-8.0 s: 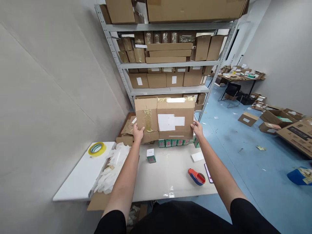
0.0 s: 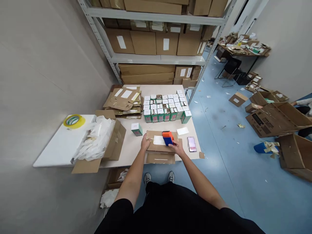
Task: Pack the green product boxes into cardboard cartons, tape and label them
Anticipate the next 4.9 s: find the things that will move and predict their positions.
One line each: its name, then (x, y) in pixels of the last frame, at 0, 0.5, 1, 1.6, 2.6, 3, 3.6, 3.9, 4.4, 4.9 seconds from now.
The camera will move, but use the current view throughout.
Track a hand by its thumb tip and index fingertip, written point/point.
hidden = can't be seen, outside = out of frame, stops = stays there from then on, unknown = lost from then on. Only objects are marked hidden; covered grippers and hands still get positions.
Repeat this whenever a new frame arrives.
orange and blue tape dispenser: (168, 138) (164, 140) (163, 141) (163, 142) (163, 143) (164, 142) (173, 140) (171, 139) stops
left hand: (150, 137)/(147, 133) (155, 136)/(156, 125) (157, 136)/(158, 132) (157, 136)/(159, 132) (157, 135)/(157, 132) (153, 132)/(153, 133) (139, 132)/(139, 134) (140, 135)/(140, 137) (142, 138)/(142, 140) (147, 140)/(147, 142)

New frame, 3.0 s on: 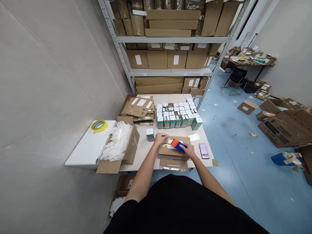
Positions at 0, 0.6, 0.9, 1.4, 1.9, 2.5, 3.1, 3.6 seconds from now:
orange and blue tape dispenser: (179, 146) (188, 144) (185, 144) (184, 144) (183, 145) (184, 144) (204, 146) (194, 148)
left hand: (168, 136)/(168, 137) (156, 136)/(155, 138) (155, 139)/(155, 141) (157, 142)/(157, 144) (161, 145)/(161, 146) (162, 142)/(162, 142) stops
right hand: (180, 145)/(182, 149) (188, 142)/(193, 145) (185, 142)/(190, 144) (184, 143)/(188, 144) (183, 143)/(188, 145) (182, 143)/(187, 144) (203, 144)/(209, 145) (193, 148)/(197, 149)

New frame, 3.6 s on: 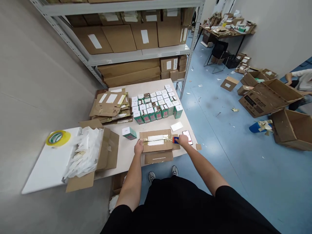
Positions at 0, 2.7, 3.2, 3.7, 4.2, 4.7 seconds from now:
brown cardboard carton: (157, 144) (153, 143) (153, 138) (154, 136) stops
orange and blue tape dispenser: (176, 140) (176, 147) stops
left hand: (142, 140)/(141, 139) (139, 147)/(138, 143) (140, 143)/(138, 140) (142, 147)/(135, 140) (144, 149)/(144, 138) (142, 148)/(144, 148)
right hand: (175, 140)/(179, 140) (170, 142)/(169, 143) unknown

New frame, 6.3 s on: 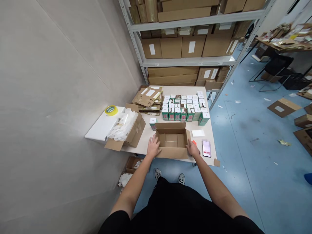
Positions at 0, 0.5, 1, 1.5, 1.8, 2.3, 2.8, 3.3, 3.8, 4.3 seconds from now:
brown cardboard carton: (172, 141) (172, 142) (169, 140) (148, 145) (146, 148) (142, 151) (142, 150) (143, 147) (157, 137) (175, 131)
white packing paper: hidden hidden hidden hidden hidden hidden (126, 126) (123, 120) (157, 130) hidden
left hand: (161, 150)/(162, 142) (160, 149)/(158, 140) (158, 152)/(159, 152) (142, 161)/(144, 162) (138, 165)/(140, 165) (137, 165)/(139, 164) (138, 162)/(140, 162) (139, 161)/(140, 161) (149, 152)/(151, 152) (164, 142)/(165, 142)
right hand: (187, 145)/(189, 139) (188, 145)/(189, 140) (185, 145)/(185, 140) (160, 137)/(158, 129) (141, 133)/(137, 125) (125, 132)/(122, 128) (124, 130)/(124, 131) (119, 121)/(117, 121) (157, 132)/(155, 132) (179, 132)/(178, 126)

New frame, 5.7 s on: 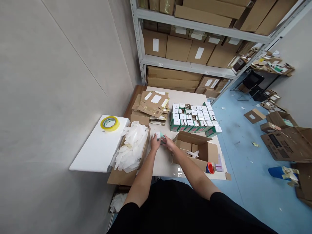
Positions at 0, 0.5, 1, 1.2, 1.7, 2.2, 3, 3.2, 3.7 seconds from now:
brown cardboard carton: (193, 150) (193, 150) (193, 150) (193, 150) (194, 148) (194, 158) (159, 195) (155, 196) (155, 202)
green product box with white top: (159, 136) (165, 133) (193, 144) (195, 152) (193, 155) (194, 165) (168, 195) (163, 196) (160, 197)
white packing paper: hidden hidden hidden hidden hidden hidden (138, 170) (130, 165) (124, 162)
right hand: (165, 135)/(162, 135) (173, 133)/(175, 130) (203, 147)/(206, 143) (208, 149)/(211, 146) (203, 151)/(203, 146) (202, 153)/(199, 147) (143, 176)/(138, 168) (134, 172)/(129, 163) (126, 159)/(123, 157)

